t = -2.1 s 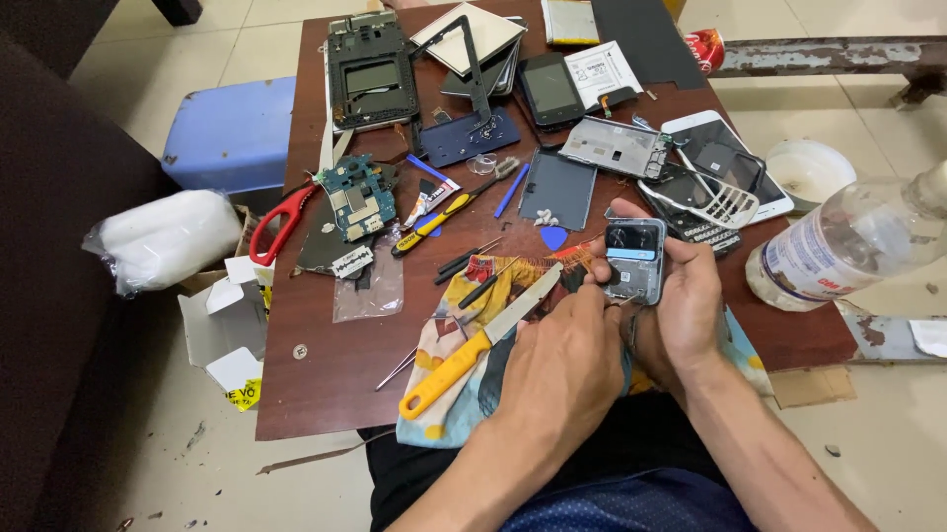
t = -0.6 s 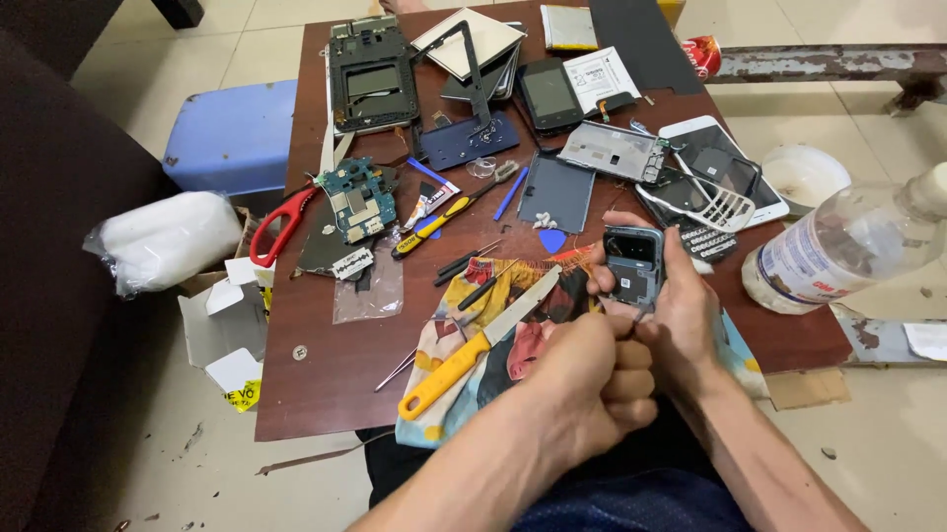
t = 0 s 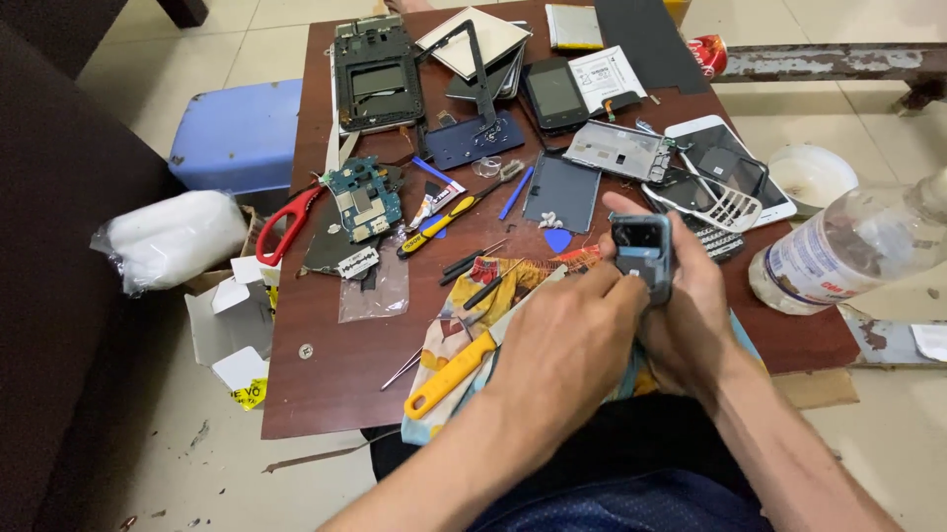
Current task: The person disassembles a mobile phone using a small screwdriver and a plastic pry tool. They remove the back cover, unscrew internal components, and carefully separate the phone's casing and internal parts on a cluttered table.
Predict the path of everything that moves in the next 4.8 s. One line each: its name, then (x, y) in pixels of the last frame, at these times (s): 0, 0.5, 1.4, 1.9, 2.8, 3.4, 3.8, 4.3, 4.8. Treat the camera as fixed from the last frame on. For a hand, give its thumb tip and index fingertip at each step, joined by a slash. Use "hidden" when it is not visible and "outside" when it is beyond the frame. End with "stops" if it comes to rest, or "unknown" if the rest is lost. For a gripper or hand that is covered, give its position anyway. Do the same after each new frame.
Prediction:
small black screwdriver: hidden hidden hidden hidden hidden (562, 280) (604, 300) hidden hidden
left hand: (624, 307)/(622, 305) (597, 293)/(603, 268) (615, 299)/(594, 254) (604, 284)/(592, 303) (609, 300)/(591, 304) (616, 282)/(582, 296) (599, 278)/(577, 292) (600, 296)/(579, 294) (600, 287)/(579, 296)
right hand: (651, 225)/(610, 199) (660, 199)/(599, 199) (644, 216)/(604, 207) (647, 212)/(597, 204) (641, 217)/(594, 208) (654, 212)/(599, 201) stops

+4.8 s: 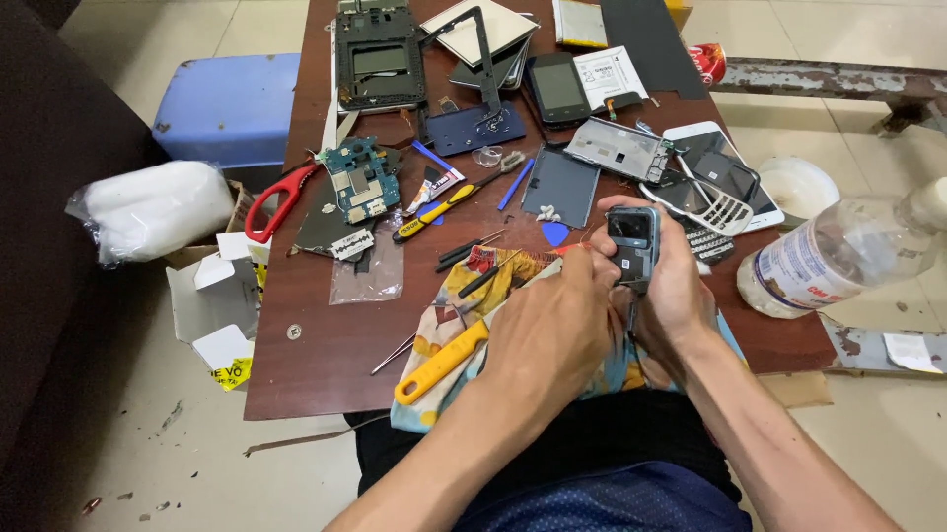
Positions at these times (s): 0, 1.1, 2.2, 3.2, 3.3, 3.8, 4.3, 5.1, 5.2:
small blue-grey phone housing: (632, 245) (627, 250) (627, 250) (628, 249) (628, 249) (629, 248) (627, 246) (607, 255) (593, 264)
left hand: (607, 281)/(584, 289) (589, 310)/(587, 290) (589, 287)/(576, 309) (609, 301)/(594, 295) (607, 294)/(592, 298) (607, 291)/(590, 300) (579, 282)/(596, 284) (596, 303)/(602, 269) (582, 305)/(594, 278)
right hand: (660, 206)/(604, 196) (656, 212)/(603, 200) (656, 210)/(602, 199) (658, 210)/(599, 198) (657, 209)/(596, 197) (658, 211)/(600, 198) (676, 199)/(602, 198) (617, 205)/(588, 203) (586, 218)/(576, 209)

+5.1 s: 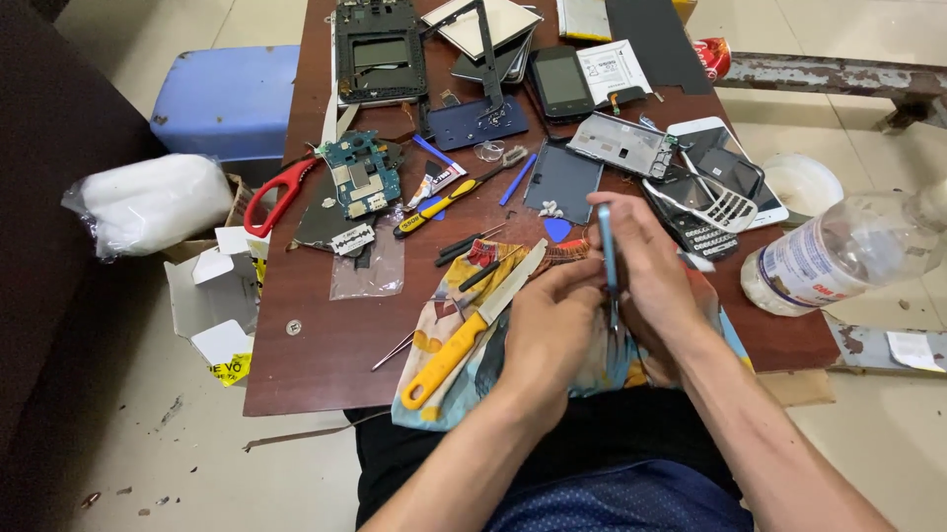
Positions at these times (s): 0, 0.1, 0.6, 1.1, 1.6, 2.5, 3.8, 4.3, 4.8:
small blue-grey phone housing: (608, 248) (594, 257) (570, 255) (592, 238) (602, 240) (604, 237) (607, 235) (606, 235) (591, 239)
left hand: (597, 297)/(604, 263) (583, 299)/(595, 271) (570, 297)/(566, 282) (608, 286)/(600, 270) (608, 277)/(607, 265) (607, 277)/(611, 264) (612, 279)/(613, 264) (619, 283)/(611, 264) (589, 279)/(604, 267)
right hand: (620, 198)/(590, 195) (589, 211)/(578, 201) (555, 231)/(564, 213) (593, 214)/(570, 206) (633, 197)/(571, 202) (639, 193)/(573, 201) (638, 189)/(565, 195) (651, 194)/(576, 200) (557, 234)/(563, 195)

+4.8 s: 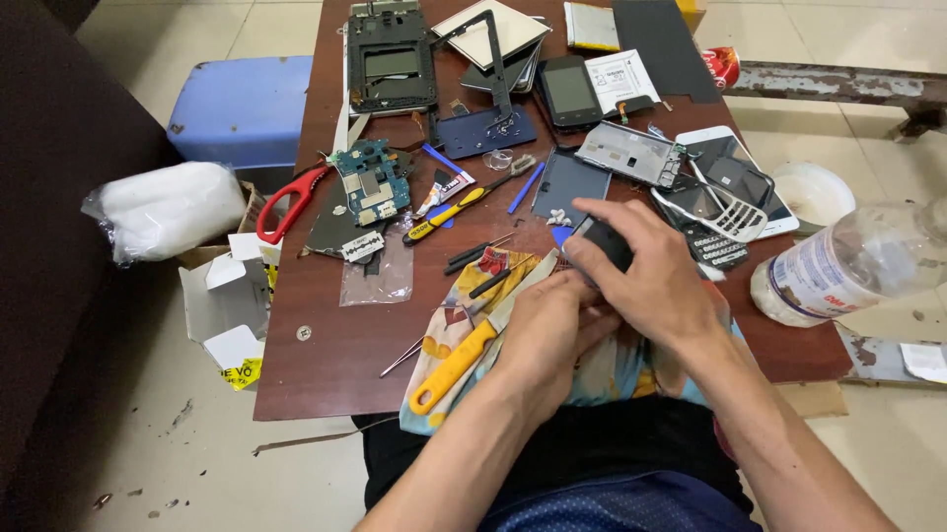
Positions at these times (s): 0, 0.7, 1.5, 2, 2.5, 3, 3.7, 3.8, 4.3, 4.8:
small blue-grey phone housing: (599, 248) (636, 239) (664, 235) (665, 236) (683, 235) (654, 252) (651, 255) (650, 255) (652, 255) (644, 262)
small black screwdriver: hidden (571, 291) (571, 291) (590, 287) hidden hidden hidden hidden hidden hidden
left hand: (597, 288)/(612, 276) (423, 147)/(448, 150) (535, 241)/(540, 230) (584, 321)/(568, 283) (587, 285)/(580, 276) (638, 311)/(625, 309) (638, 314)/(616, 320) (638, 315)/(619, 324) (658, 310)/(635, 332) (644, 314)/(609, 298)
right hand: (565, 244)/(571, 205) (641, 201)/(618, 198) (701, 187)/(646, 197) (715, 192)/(643, 190) (734, 199)/(664, 191) (711, 203)/(620, 206) (708, 202)/(616, 209) (709, 203)/(615, 211) (707, 205)/(619, 206) (694, 214)/(613, 217)

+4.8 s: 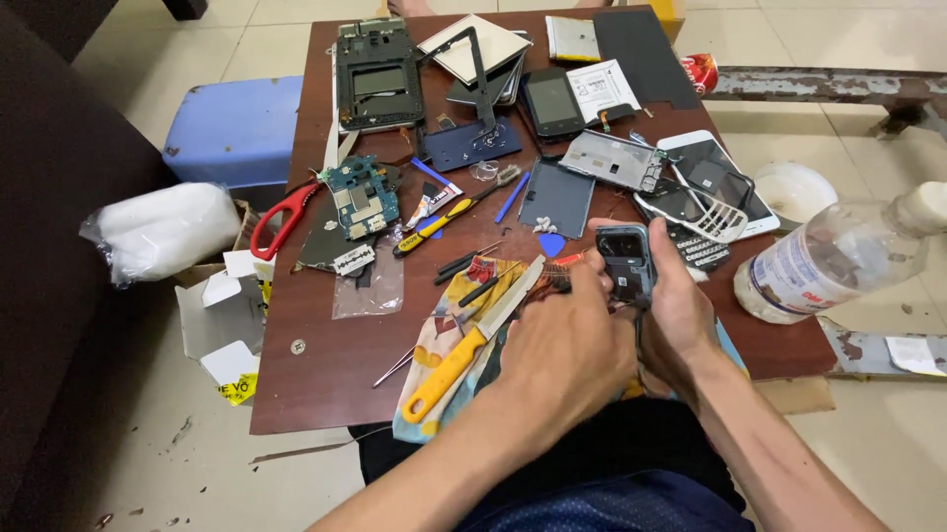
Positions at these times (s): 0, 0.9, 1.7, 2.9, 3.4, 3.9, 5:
small blue-grey phone housing: (626, 265) (625, 260) (624, 261) (622, 260) (609, 229) (628, 229) (626, 231)
small black screwdriver: hidden hidden hidden hidden (559, 223) (581, 229) (574, 235)
left hand: (625, 315)/(593, 300) (618, 319)/(593, 307) (609, 311)/(581, 322) (594, 287)/(573, 315) (579, 233)/(583, 236) (586, 236)/(597, 225) (598, 253)/(594, 232)
right hand: (670, 217)/(595, 222) (673, 211)/(597, 218) (666, 209)/(592, 216) (668, 214)/(596, 213) (663, 194)/(601, 186) (696, 199)/(623, 188) (688, 199)/(625, 186)

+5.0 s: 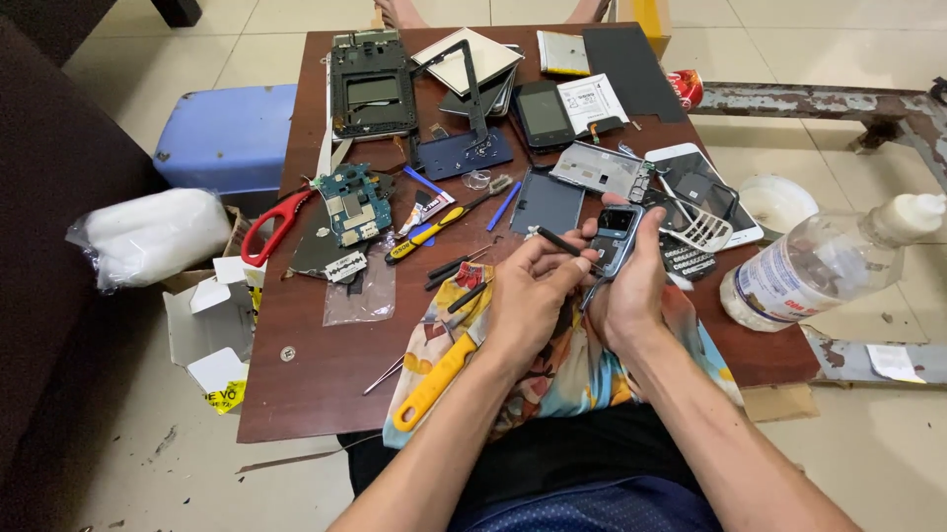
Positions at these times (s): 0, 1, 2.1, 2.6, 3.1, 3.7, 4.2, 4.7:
left hand: (586, 261)/(582, 241) (590, 255)/(584, 252) (589, 265)/(586, 260) (587, 265)/(583, 262) (585, 262)/(581, 260) (588, 266)/(584, 261) (589, 266)/(584, 263) (599, 257)/(585, 287)

